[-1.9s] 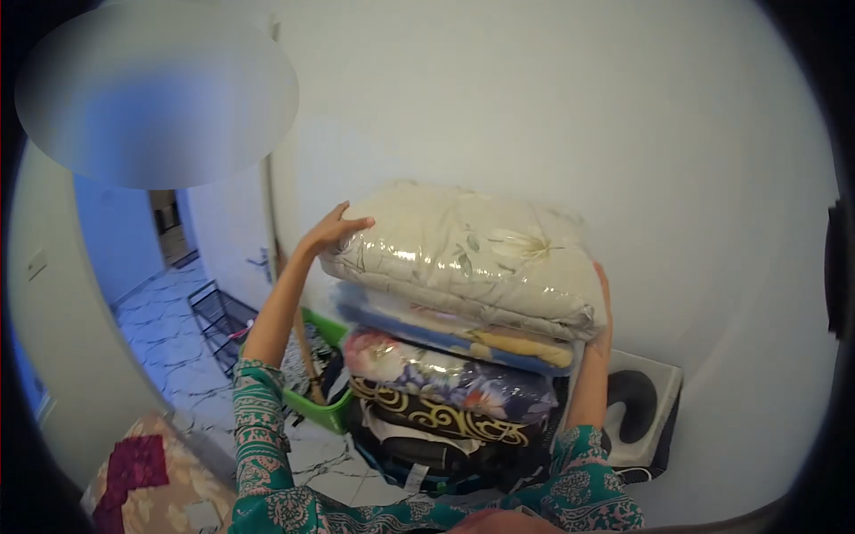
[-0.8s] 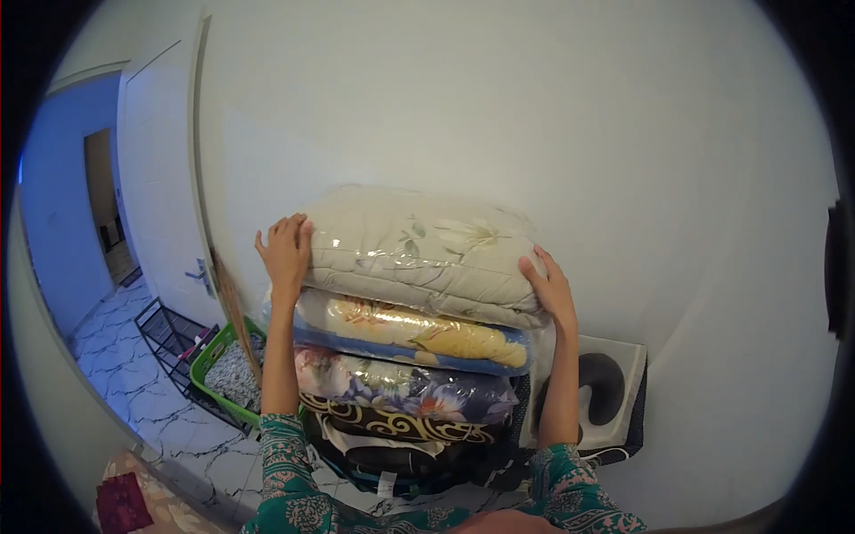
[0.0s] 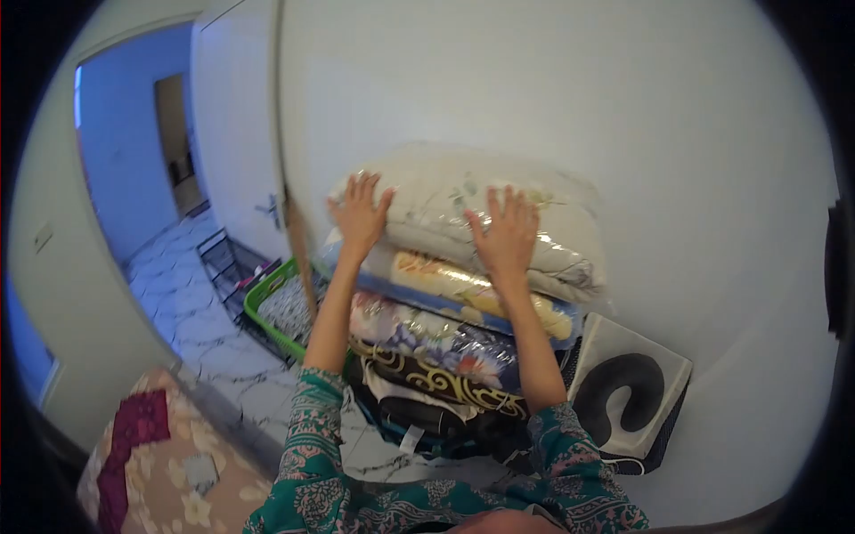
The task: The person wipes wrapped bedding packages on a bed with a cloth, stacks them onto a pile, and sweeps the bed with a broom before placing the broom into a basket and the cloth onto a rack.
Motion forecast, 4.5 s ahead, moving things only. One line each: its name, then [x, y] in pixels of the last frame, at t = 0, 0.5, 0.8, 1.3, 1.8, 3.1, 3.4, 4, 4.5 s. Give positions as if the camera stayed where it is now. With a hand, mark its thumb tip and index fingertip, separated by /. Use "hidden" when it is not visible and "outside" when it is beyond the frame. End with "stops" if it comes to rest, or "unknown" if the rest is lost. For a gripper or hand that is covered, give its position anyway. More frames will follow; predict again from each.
cream floral bedding in plastic wrap: [470, 220] [374, 175] stops
small checked cloth: [202, 473] [202, 473] [202, 473] [200, 469] [172, 439] [193, 261] [213, 242] [225, 241] [216, 241]
straw stick broom: [301, 260] [301, 260] [301, 260] [301, 260] [301, 260] [301, 260] [301, 260] [334, 280] [334, 242]
left hand: [390, 193]/[374, 176] [343, 355]/[330, 335] [289, 458]/[278, 457] [217, 481]/[222, 483] [197, 452]/[198, 456] [203, 282]/[211, 287] [213, 259]/[220, 257] [230, 277]/[229, 272] [240, 297]/[242, 293]
right hand: [469, 212]/[493, 189] [324, 281]/[329, 253] [261, 426]/[247, 408] [216, 459]/[204, 449] [192, 442]/[181, 433] [203, 269]/[204, 264] [227, 254]/[231, 251] [309, 314]/[322, 309] [294, 299]/[303, 298]

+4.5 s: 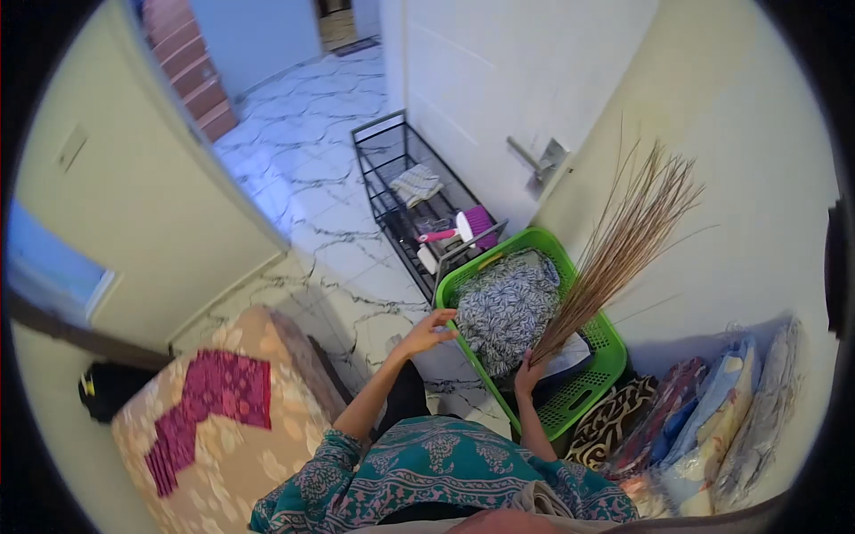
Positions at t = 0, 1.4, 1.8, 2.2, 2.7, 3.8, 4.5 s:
straw stick broom: [608, 264] [386, 499] [238, 494] outside outside outside outside
left hand: [453, 332]/[453, 310] outside outside outside outside unknown
right hand: [532, 348]/[542, 345] [336, 453]/[334, 456] [287, 477]/[287, 477] [277, 506]/[275, 507] [296, 508]/[295, 513] outside outside

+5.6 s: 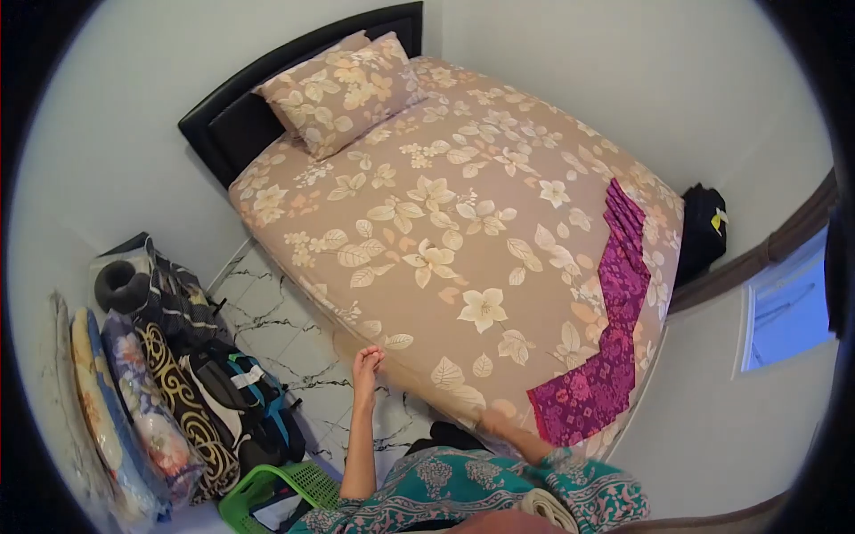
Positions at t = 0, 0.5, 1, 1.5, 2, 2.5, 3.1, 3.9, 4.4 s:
straw stick broom: [414, 382] [426, 270] [344, 456] [371, 456] [438, 493] outside hidden outside outside
left hand: [373, 350]/[376, 346] [354, 446]/[354, 441] [386, 527]/[384, 523] [403, 531]/[400, 527] outside/[421, 529] outside outside outside outside
right hand: [480, 417]/[477, 407] [470, 406]/[479, 391] [446, 477]/[453, 465] [444, 466]/[449, 457] [510, 474]/[511, 465] outside outside outside outside

